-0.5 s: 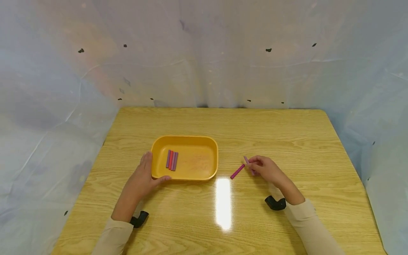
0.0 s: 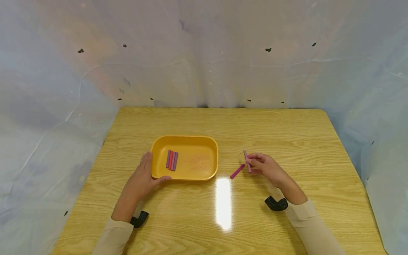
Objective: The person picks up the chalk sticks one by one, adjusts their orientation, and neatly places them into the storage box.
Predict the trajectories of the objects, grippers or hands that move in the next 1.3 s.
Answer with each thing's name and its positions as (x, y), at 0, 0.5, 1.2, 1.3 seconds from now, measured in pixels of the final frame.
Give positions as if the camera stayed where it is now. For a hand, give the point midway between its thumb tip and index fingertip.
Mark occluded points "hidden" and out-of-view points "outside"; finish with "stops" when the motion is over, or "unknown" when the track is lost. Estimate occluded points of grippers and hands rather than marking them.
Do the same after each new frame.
light mauve-pink chalk stick: (247, 161) (244, 159) (233, 158) (230, 158)
right hand: (245, 160) (242, 158) (230, 156) (227, 156)

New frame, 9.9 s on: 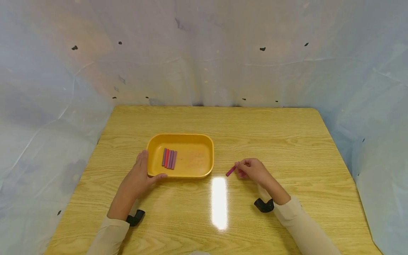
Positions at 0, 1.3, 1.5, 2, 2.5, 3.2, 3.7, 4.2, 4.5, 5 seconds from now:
magenta chalk stick: (233, 169) (230, 165) (229, 165) (231, 163) (229, 159) (229, 155) (230, 154) (226, 152) (216, 151) (200, 150)
right hand: (234, 168) (226, 166) (226, 165) (228, 164) (226, 159) (226, 155) (225, 154) (220, 151) (211, 150) (195, 150)

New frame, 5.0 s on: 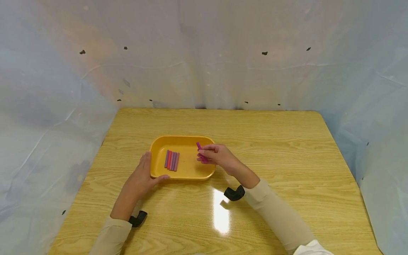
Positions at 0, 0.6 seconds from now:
magenta chalk stick: (202, 152) (191, 155)
right hand: (197, 152) (186, 155)

